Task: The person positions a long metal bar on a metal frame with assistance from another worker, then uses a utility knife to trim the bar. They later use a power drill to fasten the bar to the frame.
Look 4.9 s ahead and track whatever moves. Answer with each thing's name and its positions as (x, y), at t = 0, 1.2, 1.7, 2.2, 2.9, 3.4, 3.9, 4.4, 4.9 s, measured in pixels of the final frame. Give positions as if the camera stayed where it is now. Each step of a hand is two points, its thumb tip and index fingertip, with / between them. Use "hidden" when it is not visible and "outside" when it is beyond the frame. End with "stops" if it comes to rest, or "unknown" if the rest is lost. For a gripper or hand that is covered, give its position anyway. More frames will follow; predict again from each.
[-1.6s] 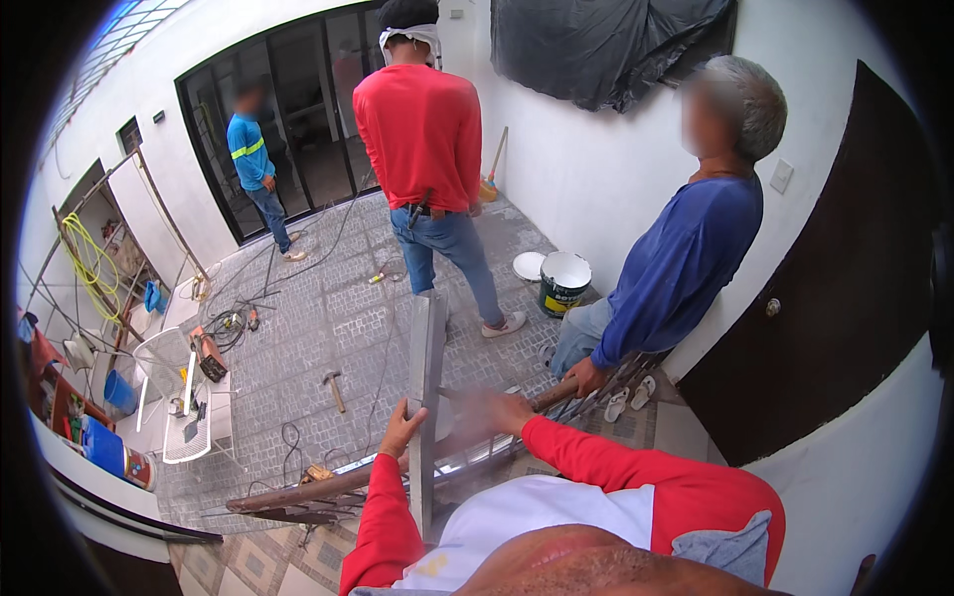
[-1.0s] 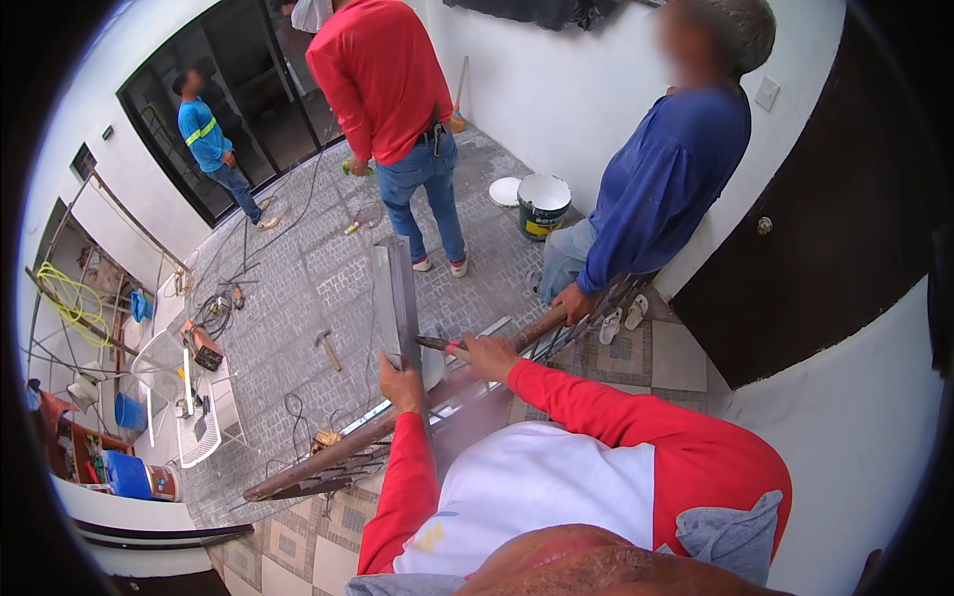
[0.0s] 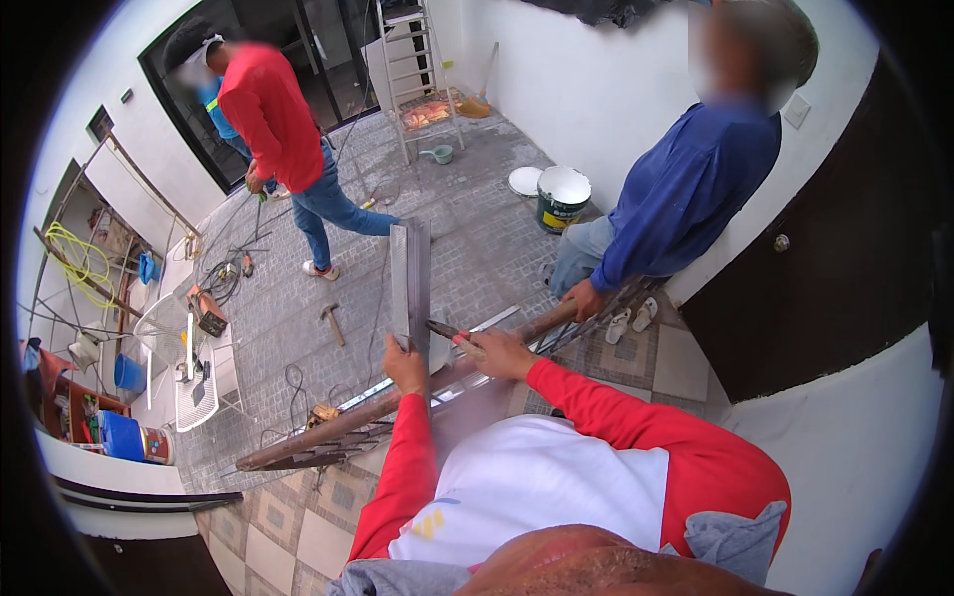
long galvanized metal channel: (413, 328) (414, 334) (415, 336) (416, 337) (414, 335) (416, 336) (416, 332) (418, 334) (361, 374)
red-handled snips: (458, 337) (461, 361) (459, 357) (461, 354) (461, 337) (460, 339) (447, 344) (446, 354) (532, 349)
left hand: (409, 340)/(398, 338) (411, 340)/(394, 331) (413, 339)/(397, 332) (417, 343)/(402, 336) (415, 345)/(399, 337) (416, 347)/(399, 337) (416, 344)/(396, 334) (413, 346)/(394, 336) (354, 350)/(349, 345)
right hand: (471, 359)/(469, 342) (481, 391)/(477, 366) (476, 381)/(472, 355) (482, 370)/(479, 349) (480, 352)/(476, 330) (476, 353)/(470, 328) (481, 356)/(471, 343) (478, 371)/(471, 352) (531, 367)/(530, 360)

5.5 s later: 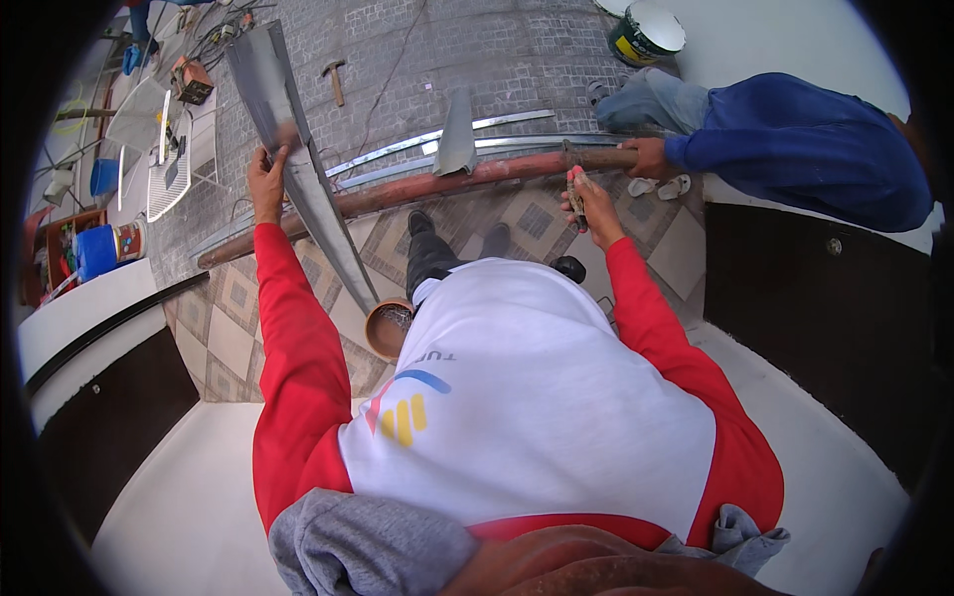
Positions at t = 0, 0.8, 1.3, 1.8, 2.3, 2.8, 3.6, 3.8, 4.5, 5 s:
long galvanized metal channel: (306, 186) (289, 201) (292, 201) (294, 208) (230, 400) (215, 430) (133, 355) (127, 319) (128, 270) (119, 182)
red-handled snips: (574, 179) (596, 156) (560, 140) (441, 139) (349, 198) (276, 224) (203, 207) (190, 205) (182, 187) (180, 188)
left hand: (285, 147)/(281, 141) (267, 177)/(263, 177) (277, 192)/(270, 187) (281, 207)/(276, 201) (199, 407)/(200, 412) (190, 438)/(188, 438) (115, 351)/(118, 350) (116, 315)/(119, 313) (128, 271)/(132, 270) (99, 172)/(106, 170)
right hand: (578, 178)/(569, 184) (583, 169)/(603, 155) (547, 155)/(563, 143) (431, 161)/(440, 136) (346, 217)/(343, 199) (266, 253)/(270, 235) (190, 221)/(199, 214) (183, 217)/(184, 204) (182, 200)/(177, 187) (137, 234)/(150, 216)

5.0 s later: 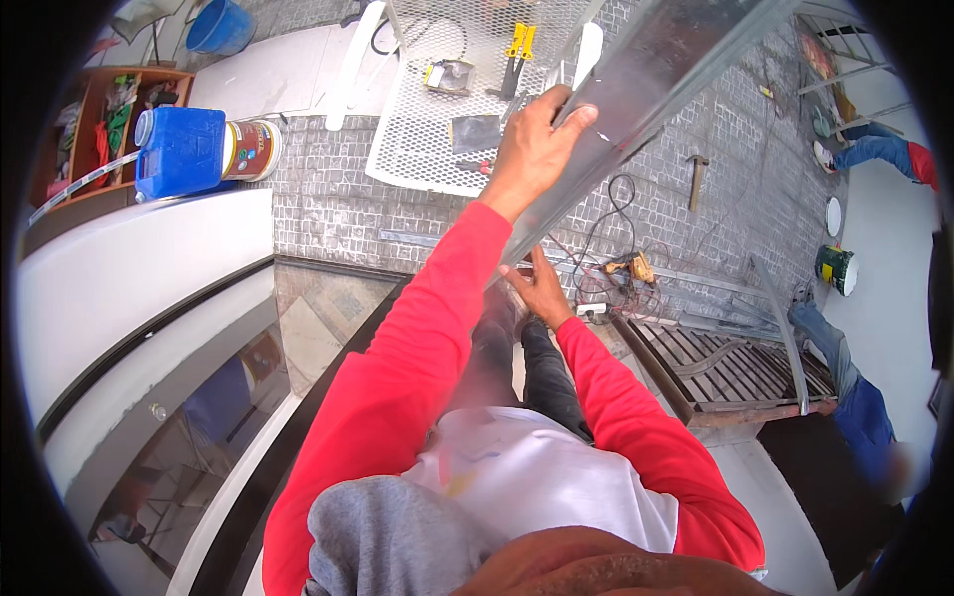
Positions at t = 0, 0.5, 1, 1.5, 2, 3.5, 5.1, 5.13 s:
long galvanized metal channel: (574, 171) (799, 161) (613, 134) (581, 137) (546, 97) (525, 75) stops
left hand: (595, 113)/(575, 112) (838, 111)/(819, 94) (870, 140)/(863, 131) (716, 210)/(722, 197) (613, 118)/(612, 103) (590, 195)/(595, 174) (584, 188)/(587, 166) (584, 188)/(588, 166)
right hand: (500, 275)/(521, 245) (636, 242)/(649, 211) (648, 212)/(653, 192) (536, 153)/(542, 142) (572, 296)/(568, 292) (642, 279)/(643, 279) (631, 259)/(624, 257) (631, 257)/(623, 256)

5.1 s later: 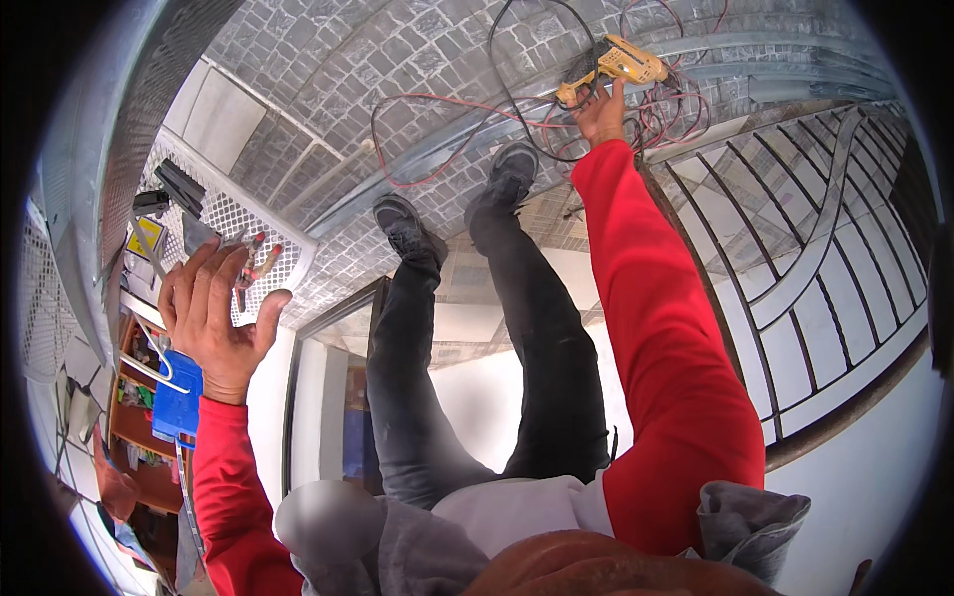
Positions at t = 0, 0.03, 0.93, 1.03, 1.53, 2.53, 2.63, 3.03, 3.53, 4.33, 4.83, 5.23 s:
long galvanized metal channel: (82, 171) (82, 171) (82, 171) (82, 171) (82, 171) (82, 171) (82, 171) (82, 171) (127, 268) (130, 265) (123, 276) (104, 312)
yellow corded power drill: (619, 64) (622, 63) (802, 105) (888, 152) hidden hidden hidden hidden (137, 544) (94, 362) (66, 388) (59, 404)
left hand: (285, 286)/(241, 249) (285, 285)/(241, 249) (302, 252)/(260, 219) (352, 273)/(311, 228) (491, 408)/(474, 378) (311, 396)/(307, 379) (298, 392)/(296, 375) (135, 383)/(107, 351) (176, 146)/(169, 112) (169, 149)/(174, 101) (153, 154)/(152, 120) (108, 204)/(98, 187)
right hand: (604, 71)/(589, 71) (600, 69)/(587, 72) (757, 176)/(784, 153) (817, 209)/(831, 190) unknown

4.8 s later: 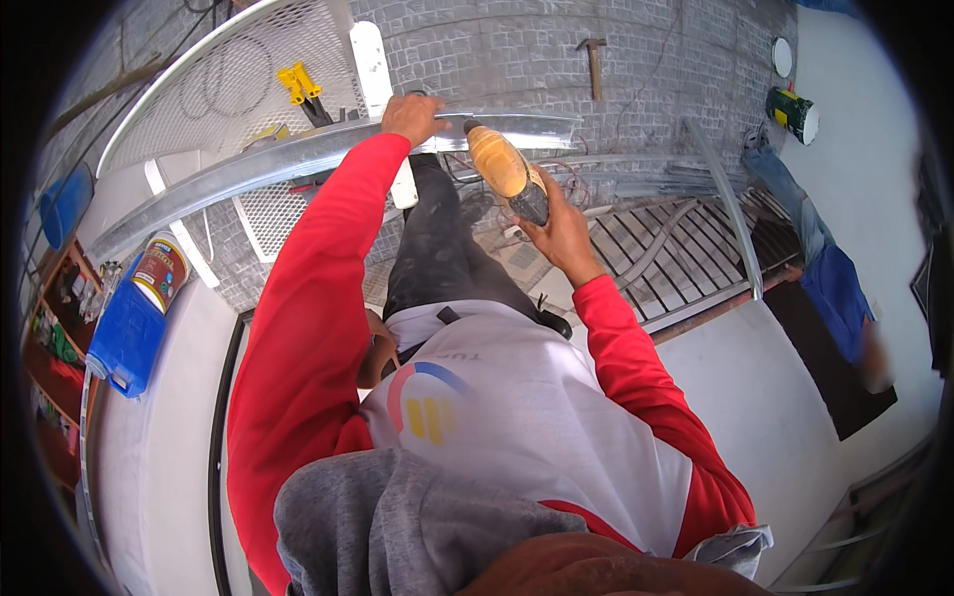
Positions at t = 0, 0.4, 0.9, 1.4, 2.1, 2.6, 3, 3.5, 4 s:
long galvanized metal channel: (320, 149) (295, 155) (278, 152) stops
yellow corded power drill: (504, 168) (468, 163) (450, 145) (462, 136) (453, 128) (446, 126) (441, 126) (444, 138) (454, 126)
left hand: (447, 127)/(436, 109) (409, 119)/(392, 102) (387, 109)/(357, 101) (398, 105)/(368, 101) stops
right hand: (511, 220)/(537, 165) (486, 216)/(506, 155) (470, 194)/(486, 133) (488, 184)/(501, 126) (482, 174)/(487, 110) (478, 168)/(477, 104) (476, 167)/(470, 104) (487, 181)/(468, 118) (493, 171)/(486, 107)

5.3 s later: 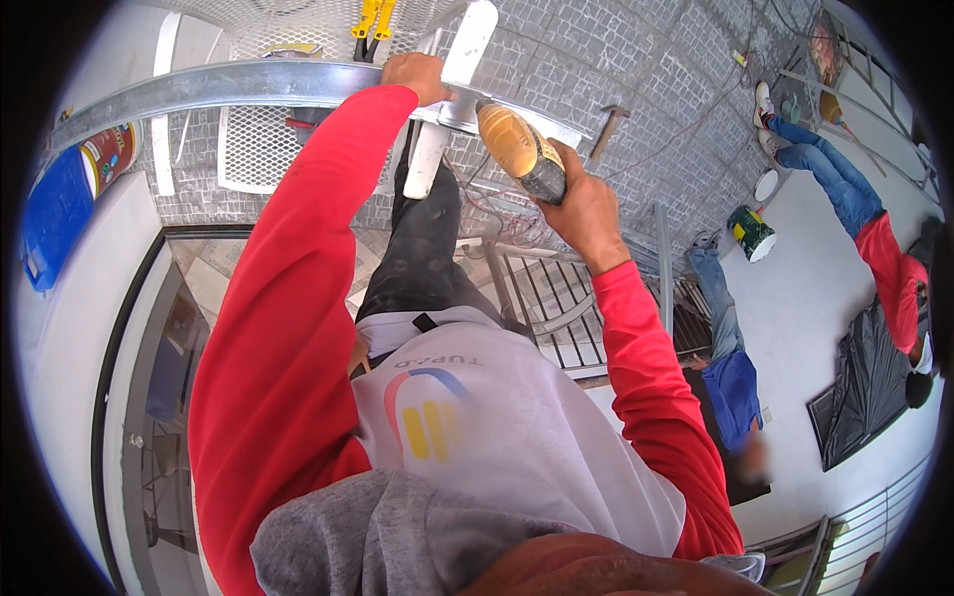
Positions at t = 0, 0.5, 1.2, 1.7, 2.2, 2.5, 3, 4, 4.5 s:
yellow corded power drill: (516, 146) (511, 149) (510, 149) (511, 148) (512, 147) (512, 146) (507, 137) (516, 182) (515, 178)
right hand: (534, 196)/(553, 142) (532, 199)/(547, 143) (533, 200)/(544, 142) (536, 202)/(545, 141) (539, 198)/(546, 137) (542, 196)/(546, 136) (521, 188)/(540, 129) (526, 234)/(555, 181) (524, 225)/(553, 174)

